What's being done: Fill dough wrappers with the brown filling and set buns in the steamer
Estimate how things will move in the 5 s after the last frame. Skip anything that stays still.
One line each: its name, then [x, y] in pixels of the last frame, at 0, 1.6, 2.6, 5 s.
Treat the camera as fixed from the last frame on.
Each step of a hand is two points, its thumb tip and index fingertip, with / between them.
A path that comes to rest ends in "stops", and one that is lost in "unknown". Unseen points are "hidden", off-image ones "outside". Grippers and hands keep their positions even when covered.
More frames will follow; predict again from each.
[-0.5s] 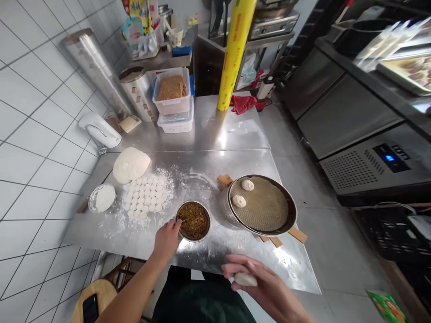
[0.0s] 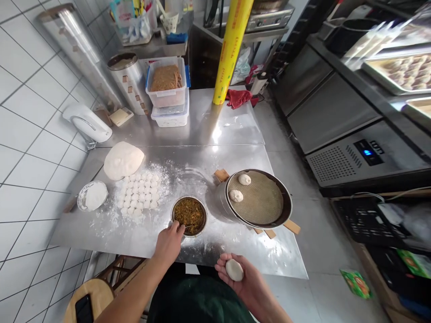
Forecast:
white dough wrapper (bun): [234, 269] [203, 230] [209, 232] hidden
small metal filling spatula: [182, 228] [194, 233] [199, 234] [193, 230]
left hand: [177, 235]/[184, 226] [180, 248]/[196, 234] [183, 245]/[193, 233] [185, 230]/[190, 230]
right hand: [233, 252]/[224, 257] [211, 220]/[203, 216] [217, 222]/[205, 219] unknown

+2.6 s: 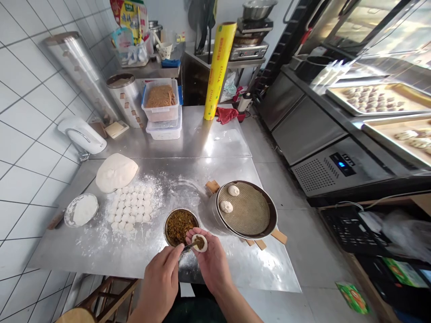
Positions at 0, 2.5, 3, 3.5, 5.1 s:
white dough wrapper (bun): [199, 242] hidden hidden [207, 243] [213, 257]
small metal filling spatula: [190, 246] [185, 242] [185, 243] [188, 240] [183, 241]
left hand: [175, 258]/[185, 244] [177, 243]/[182, 242] [180, 246]/[184, 247] [181, 243]/[185, 240] [177, 248]/[184, 236]

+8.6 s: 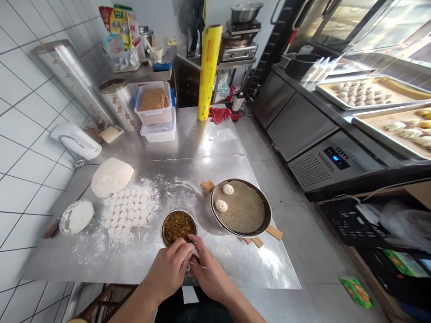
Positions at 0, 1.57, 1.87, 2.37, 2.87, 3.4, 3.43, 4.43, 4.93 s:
white dough wrapper (bun): [193, 252] [195, 249] [195, 251] [195, 253] [200, 250] [201, 253] [201, 252] [203, 254] [204, 255]
small metal filling spatula: [197, 264] [192, 260] [199, 261] [194, 263] [197, 263] [198, 263] [200, 263] [205, 270] [208, 274]
left hand: [187, 253]/[194, 253] [187, 249]/[195, 246] [187, 250]/[194, 250] [189, 251]/[197, 249] [190, 252]/[200, 245] [191, 253]/[202, 247] [191, 253]/[203, 246] [194, 252]/[203, 254] [194, 256]/[205, 252]
right hand: [189, 261]/[188, 236] [195, 245]/[185, 245] [191, 253]/[186, 248] unknown

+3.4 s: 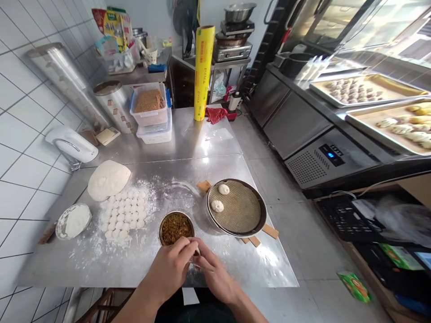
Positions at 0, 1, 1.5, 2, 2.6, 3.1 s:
white dough wrapper (bun): [197, 253] [199, 255] [200, 256] [209, 263] [218, 265] [233, 250]
small metal filling spatula: [196, 265] [201, 271] [204, 275] [214, 284] [225, 295] [235, 258]
left hand: [186, 255]/[198, 247] [189, 254]/[198, 255] [189, 257]/[201, 253] [197, 263]/[212, 257] [210, 269]/[223, 264] [234, 249]/[240, 254]
right hand: [196, 250]/[186, 244] [203, 235]/[186, 246] [204, 235]/[191, 253] [213, 238]/[195, 255] [222, 237]/[207, 261] [251, 238]/[226, 245]

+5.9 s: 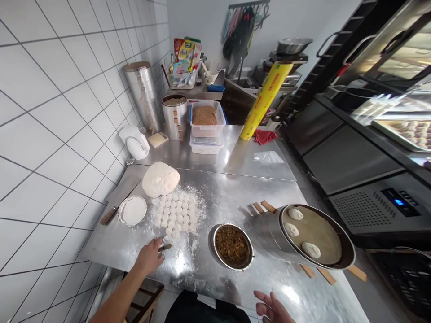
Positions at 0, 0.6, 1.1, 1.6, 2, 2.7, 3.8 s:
white dough wrapper (bun): hidden [160, 251] [160, 253] [169, 257] [249, 291] [268, 286] hidden
small metal filling spatula: [164, 248] [158, 241] [161, 237] [165, 252] [214, 243] [225, 234] [254, 253]
left hand: [162, 253]/[161, 241] [156, 236]/[154, 238] [156, 235]/[155, 235] [169, 256]/[169, 252] [214, 247]/[218, 244] [224, 237]/[225, 236] [239, 261]/[250, 252]

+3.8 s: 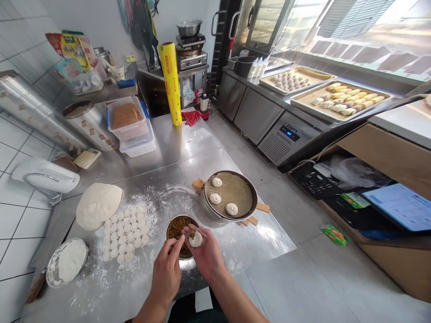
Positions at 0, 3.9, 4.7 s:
white dough wrapper (bun): hidden [197, 239] [207, 254]
small metal filling spatula: [187, 235] [188, 247] [179, 229]
left hand: [175, 252]/[184, 237] [180, 253]/[186, 245] [176, 227]/[180, 222]

